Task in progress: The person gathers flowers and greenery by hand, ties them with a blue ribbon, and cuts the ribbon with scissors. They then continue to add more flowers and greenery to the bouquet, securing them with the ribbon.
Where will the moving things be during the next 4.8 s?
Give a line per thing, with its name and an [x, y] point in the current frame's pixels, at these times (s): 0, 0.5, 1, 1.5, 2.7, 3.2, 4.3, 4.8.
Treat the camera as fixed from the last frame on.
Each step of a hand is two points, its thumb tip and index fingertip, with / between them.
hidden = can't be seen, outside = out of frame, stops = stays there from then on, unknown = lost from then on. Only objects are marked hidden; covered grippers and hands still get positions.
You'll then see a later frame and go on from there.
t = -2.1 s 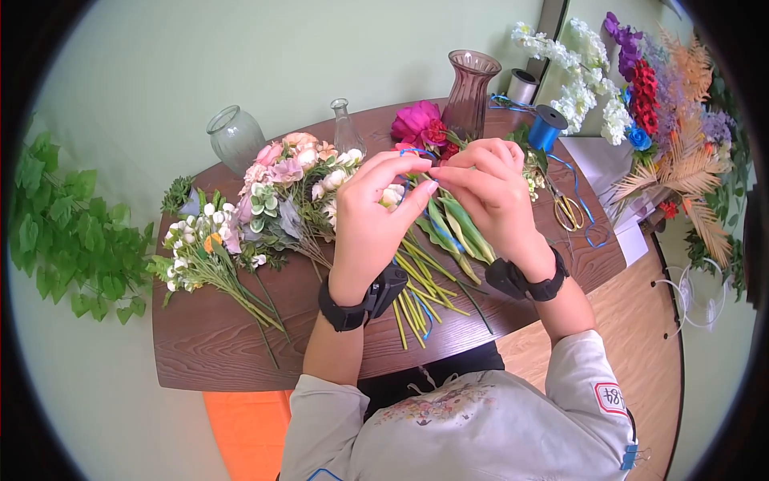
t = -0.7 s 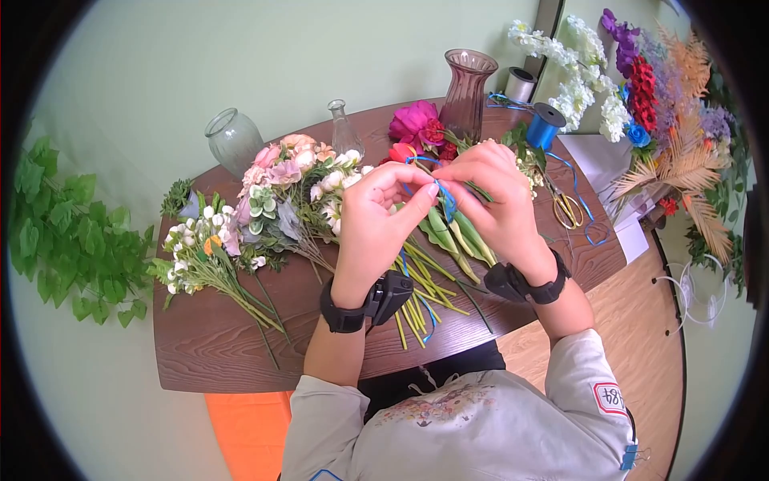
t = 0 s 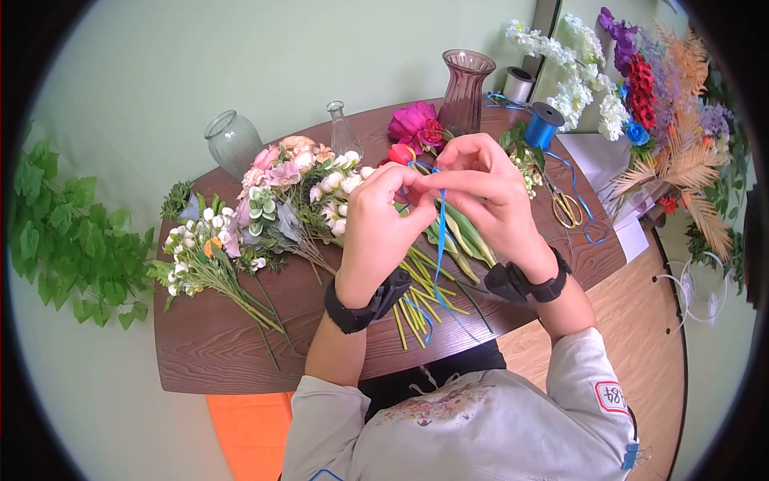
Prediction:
long blue ribbon piece: [440, 192] [441, 177] [423, 156] [422, 182] [434, 191] [435, 190] [433, 209] [421, 174]
left hand: [427, 196]/[419, 191] [415, 196]/[410, 187] [399, 176]/[395, 172] [416, 185]/[414, 178] [426, 199]/[424, 188] [426, 195]/[424, 184] [420, 203]/[416, 197] [418, 187]/[413, 184]
right hand: [447, 189]/[434, 172] [480, 141]/[482, 176] [517, 130]/[497, 114] [435, 188]/[431, 173] [441, 189]/[438, 193] [444, 190]/[438, 193] [442, 203]/[444, 195] [435, 189]/[436, 183]

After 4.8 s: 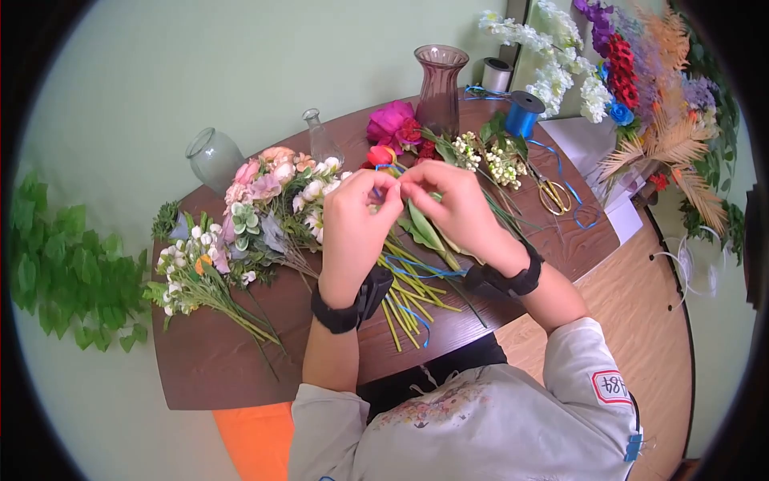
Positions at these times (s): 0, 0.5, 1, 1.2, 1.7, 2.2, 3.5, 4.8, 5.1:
long blue ribbon piece: [394, 176] [383, 273] [384, 274] [393, 234] [424, 202] [467, 220] [463, 202] [330, 261] [334, 258]
left hand: [392, 190]/[387, 187] [343, 181]/[356, 168] [334, 185]/[349, 166] [339, 184]/[354, 165] [408, 207]/[419, 173] [424, 220]/[437, 165] [431, 221]/[446, 237] [295, 225]/[307, 236] [302, 226]/[313, 237]
right hand: [410, 189]/[410, 184] [423, 278]/[409, 259] [401, 279]/[404, 274] [409, 249]/[409, 245] [439, 204]/[441, 208] [458, 204]/[455, 220] [509, 139]/[500, 156] [480, 103]/[477, 83] [483, 99]/[478, 90]

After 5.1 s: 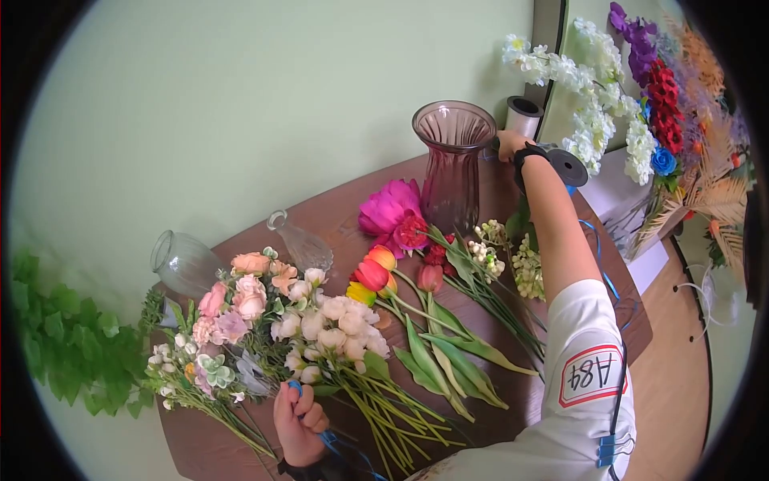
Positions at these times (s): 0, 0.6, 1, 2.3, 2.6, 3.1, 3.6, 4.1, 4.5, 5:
long blue ribbon piece: [315, 423] [319, 432] [319, 439] [332, 431] [325, 429] [400, 419] [455, 381] [447, 355] [555, 106] [486, 115]
tangled blue ribbon piece: [495, 147] [498, 119] [530, 60] [268, 398] [306, 386] [389, 383] [440, 337] [439, 316] hidden hidden
left hand: [277, 384]/[290, 400] [281, 386]/[291, 403] [279, 395]/[292, 404] [271, 364]/[301, 364] [254, 368]/[290, 373] [347, 367]/[367, 361] [427, 351]/[418, 329] [441, 370]/[427, 335] [331, 385]/[331, 372] [286, 371]/[288, 363]
right hand: [507, 157]/[501, 142] [507, 133]/[500, 126] [545, 77]/[534, 57] [313, 403]/[266, 370] [301, 412]/[285, 314] [361, 420]/[348, 382] [391, 372]/[406, 377] [423, 335]/[416, 343] [549, 102]/[541, 101] [492, 113]/[494, 117]

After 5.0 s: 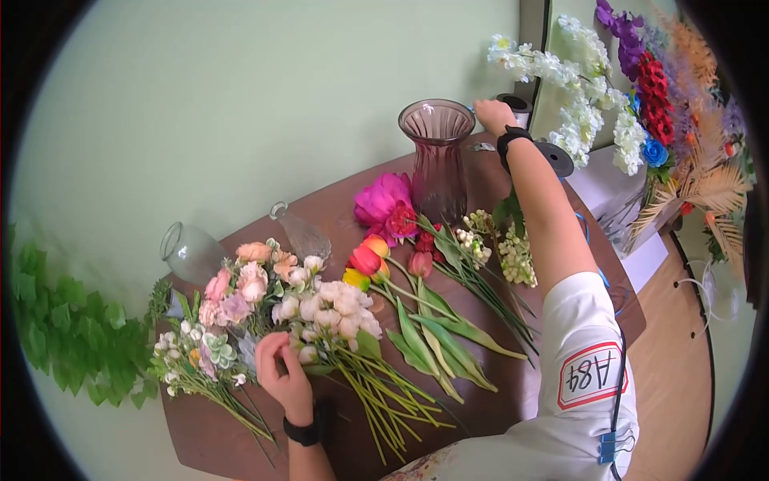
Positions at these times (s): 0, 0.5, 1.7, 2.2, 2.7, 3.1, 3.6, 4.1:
long blue ribbon piece: [475, 112] [478, 138] [504, 136] [507, 138] [510, 137] [489, 138] [502, 134] [482, 139]
left hand: [284, 347]/[285, 339] [285, 354]/[283, 343] [284, 363]/[282, 347] [286, 360]/[285, 346] [288, 360]/[286, 346] [284, 365]/[285, 353] [281, 372]/[281, 358] [277, 380]/[278, 368]
right hand: [481, 110]/[483, 114] [485, 140]/[485, 128] [479, 145]/[479, 142] [477, 144]/[467, 136] [475, 133]/[475, 137] [499, 145]/[498, 144] [483, 153]/[480, 149] [495, 145]/[492, 142]

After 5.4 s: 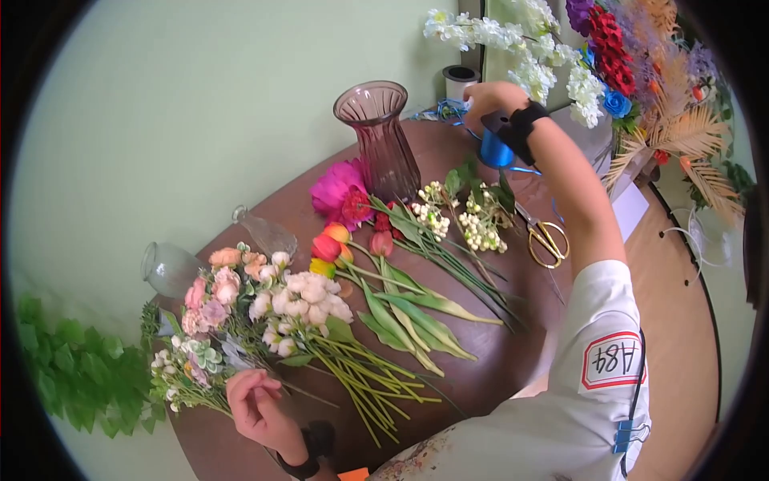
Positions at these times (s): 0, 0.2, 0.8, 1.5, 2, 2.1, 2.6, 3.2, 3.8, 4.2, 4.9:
blue ribbon spool: [499, 142] [500, 143] [505, 108] [508, 141] [504, 136] [504, 136] [504, 136] [504, 136] [504, 136] [501, 148] [364, 366]
left hand: [259, 387]/[257, 375] [259, 413]/[257, 403] [276, 437]/[275, 428] [503, 264]/[508, 251] [493, 278]/[492, 267] [490, 281]/[490, 270] [481, 293]/[483, 282] unknown
right hand: [473, 124]/[470, 106] [497, 141]/[485, 113] [502, 97]/[509, 64] [491, 130]/[491, 104] [473, 133]/[474, 118] [452, 125]/[453, 120] [464, 124]/[470, 119] [463, 111]/[471, 108] [451, 100]/[453, 101] [483, 139]/[485, 123] [356, 405]/[300, 313]

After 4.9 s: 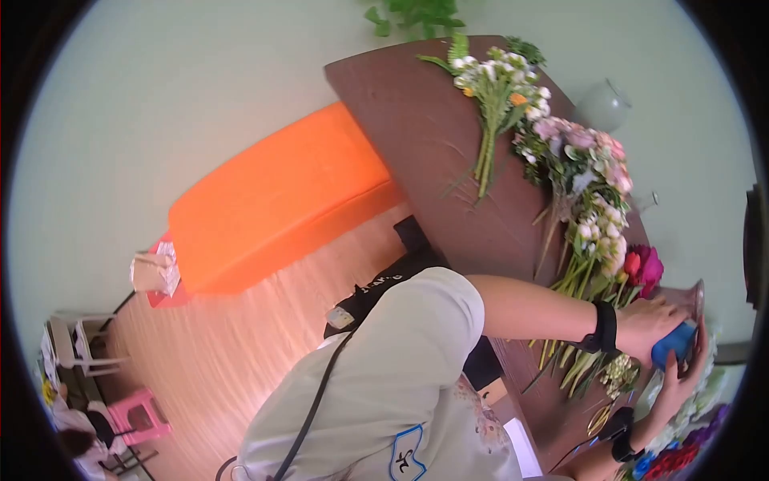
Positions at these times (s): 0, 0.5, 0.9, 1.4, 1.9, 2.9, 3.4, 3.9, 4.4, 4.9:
long blue ribbon piece: [666, 343] [666, 343] [666, 343] [666, 343] [666, 343] [666, 343] [662, 332] [673, 336] [678, 361] [663, 351]
blue ribbon spool: [676, 346] [664, 241] [659, 234] [667, 349] [664, 386] [644, 358] stops
left hand: [649, 363]/[686, 311] [665, 258]/[649, 223] [649, 200]/[640, 206] [665, 359]/[682, 318] [663, 363]/[674, 351] [658, 300]/[665, 288] [650, 295]/[656, 285] [654, 299]/[657, 291] [655, 300]/[659, 293] [659, 303]/[658, 294]
right hand: [677, 350]/[703, 322] [666, 261]/[689, 238] [644, 262]/[667, 227] [666, 356]/[694, 351] [668, 381]/[676, 400] [664, 353]/[676, 342] [656, 340]/[664, 334] [670, 343]/[671, 342] [679, 364]/[673, 367] [663, 359]/[661, 361]

